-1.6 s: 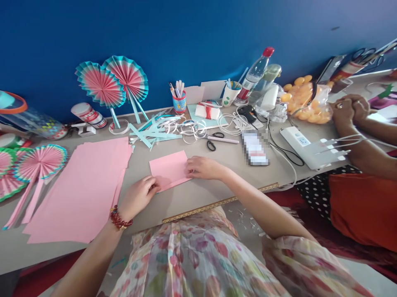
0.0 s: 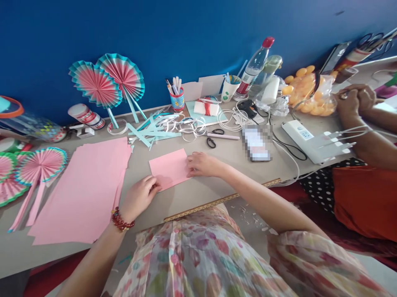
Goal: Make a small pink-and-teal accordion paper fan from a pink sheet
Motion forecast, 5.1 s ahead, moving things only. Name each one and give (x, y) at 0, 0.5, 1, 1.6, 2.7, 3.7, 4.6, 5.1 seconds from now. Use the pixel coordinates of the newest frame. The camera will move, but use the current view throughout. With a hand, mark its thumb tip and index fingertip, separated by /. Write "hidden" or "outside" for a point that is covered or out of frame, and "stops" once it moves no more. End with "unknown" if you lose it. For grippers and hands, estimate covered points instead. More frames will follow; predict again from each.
small pink paper with teal edges: (169, 169) (170, 170) (169, 170) (170, 167) (170, 168) (168, 169) (161, 162) (160, 165)
left hand: (160, 185)/(157, 189) (160, 186)/(158, 189) (154, 189)/(160, 189) (181, 207)/(177, 181) (184, 217)/(175, 182) (186, 215)/(178, 181) (168, 182)/(157, 163) (145, 172)/(156, 164)
right hand: (186, 176)/(192, 173) (187, 177)/(191, 171) (189, 174)/(189, 175) (189, 186)/(183, 182) (189, 197)/(182, 180) (190, 199)/(184, 179) (158, 174)/(159, 167) (173, 175)/(169, 161)

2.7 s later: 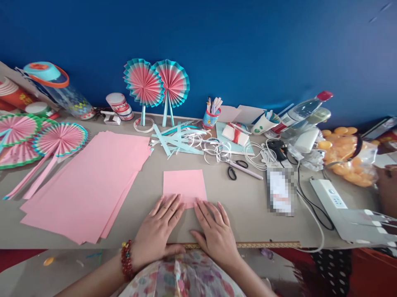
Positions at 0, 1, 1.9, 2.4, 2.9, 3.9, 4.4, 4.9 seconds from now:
small pink paper with teal edges: (184, 186) (184, 189) (187, 186) (181, 186) (177, 178) (180, 181) (179, 178) (178, 176)
left hand: (185, 251)/(187, 205) (190, 253)/(193, 208) (183, 209)/(181, 184) (162, 186)/(175, 181) (171, 197)/(177, 191) (168, 193)/(166, 194) (165, 189)/(166, 193) (164, 187)/(164, 191)
right hand: (196, 228)/(194, 205) (196, 231)/(196, 206) (185, 203)/(182, 191) (192, 202)/(195, 188) (181, 196)/(183, 195) (188, 194)/(188, 195) (178, 190)/(182, 189) (176, 188)/(183, 188)

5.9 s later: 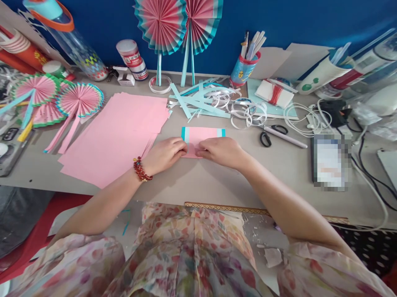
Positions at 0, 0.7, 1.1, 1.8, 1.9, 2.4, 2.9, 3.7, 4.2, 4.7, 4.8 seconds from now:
left hand: (185, 150)/(186, 154) (186, 151)/(186, 155) (185, 151)/(186, 155) (185, 153)/(186, 153) (186, 155)/(190, 156) (189, 161)/(193, 159) (191, 162)/(199, 157) (197, 167)/(200, 158) (205, 172)/(213, 158) stops
right hand: (198, 153)/(206, 154) (199, 152)/(203, 154) (199, 153)/(202, 154) (200, 152)/(204, 155) (200, 152)/(205, 155) (217, 152)/(222, 157) (219, 153)/(224, 159) (215, 156)/(219, 157) (227, 154)/(231, 159) (227, 154)/(229, 158) (225, 155)/(228, 157)

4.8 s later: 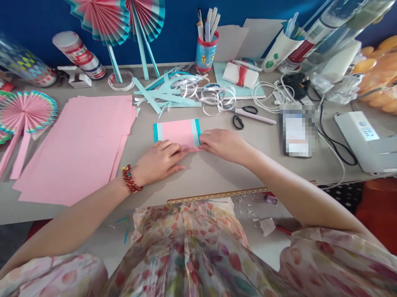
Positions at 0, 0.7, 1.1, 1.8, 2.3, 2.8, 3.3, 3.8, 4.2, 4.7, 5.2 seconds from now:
small pink paper with teal edges: (177, 134) (177, 135) (178, 136) (171, 127) (183, 133) (174, 135) stops
left hand: (184, 167)/(190, 150) (184, 169)/(189, 151) (164, 185)/(165, 149) (145, 165)/(145, 151) (156, 147)/(168, 136) (164, 151)/(168, 151) (163, 151)/(164, 154) (163, 144)/(162, 147) stops
right hand: (200, 145)/(205, 146) (198, 169)/(195, 144) (199, 171)/(195, 144) (179, 147)/(179, 144) (178, 160)/(173, 153) (181, 149)/(179, 150) (178, 150)/(182, 153) (178, 143)/(182, 147) (177, 143)/(181, 146) (177, 144)/(181, 147) (179, 144)/(184, 146)

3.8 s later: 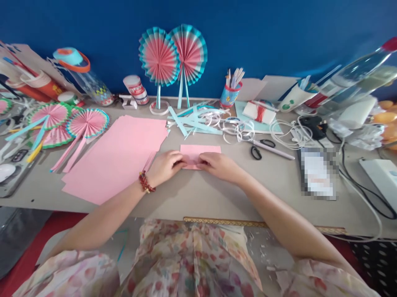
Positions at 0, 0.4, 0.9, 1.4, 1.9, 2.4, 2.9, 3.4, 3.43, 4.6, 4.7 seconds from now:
left hand: (188, 163)/(186, 165) (187, 163)/(185, 165) (187, 164)/(184, 166) (187, 164)/(184, 166) (186, 165)/(184, 166) (186, 165)/(184, 166) (186, 165)/(184, 166) (186, 165)/(185, 167) (186, 165)/(185, 166) (200, 176)/(212, 168) (199, 175)/(212, 169)
right hand: (200, 164)/(203, 167) (199, 164)/(203, 166) (199, 164)/(202, 167) (201, 165)/(205, 167) (206, 163)/(211, 167) (206, 163)/(210, 167) (205, 164)/(209, 167) (204, 166)/(209, 163) (204, 166)/(209, 163) (217, 164)/(224, 167) (217, 164)/(224, 167)

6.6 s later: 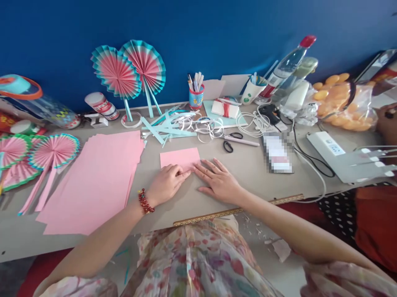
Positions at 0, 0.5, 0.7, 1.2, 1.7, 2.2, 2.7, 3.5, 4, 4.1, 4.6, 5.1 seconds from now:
small pink paper with teal edges: (181, 160) (181, 160) (180, 162) (169, 159) (178, 162) (181, 167) (181, 167) (181, 167) (179, 165) stops
left hand: (184, 180)/(193, 173) (178, 204)/(175, 171) (176, 199)/(175, 171) (163, 189)/(159, 171) (166, 172)/(176, 165) (170, 180)/(171, 181) (167, 179)/(168, 180) (165, 180)/(168, 180) (165, 178)/(168, 180) (166, 180)/(168, 181) (164, 178)/(167, 178) (164, 175)/(165, 176)
right hand: (199, 189)/(193, 169) (200, 191)/(193, 169) (196, 181)/(192, 162) (182, 175)/(183, 173) (203, 176)/(200, 156) (193, 176)/(192, 177) (197, 176)/(198, 175) (202, 176)/(199, 175) (186, 177)/(187, 177) (188, 179)/(187, 176) (191, 169)/(189, 171) (188, 167)/(190, 168)

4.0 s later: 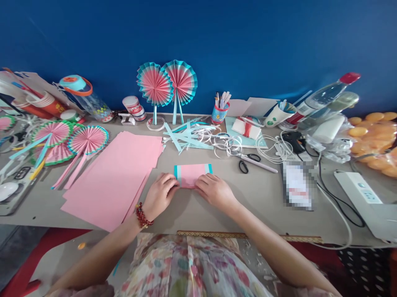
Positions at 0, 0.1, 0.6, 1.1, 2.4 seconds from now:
right hand: (197, 188)/(198, 188) (198, 191)/(197, 188) (204, 182)/(201, 183) (200, 179)/(202, 180) (199, 180)/(201, 181)

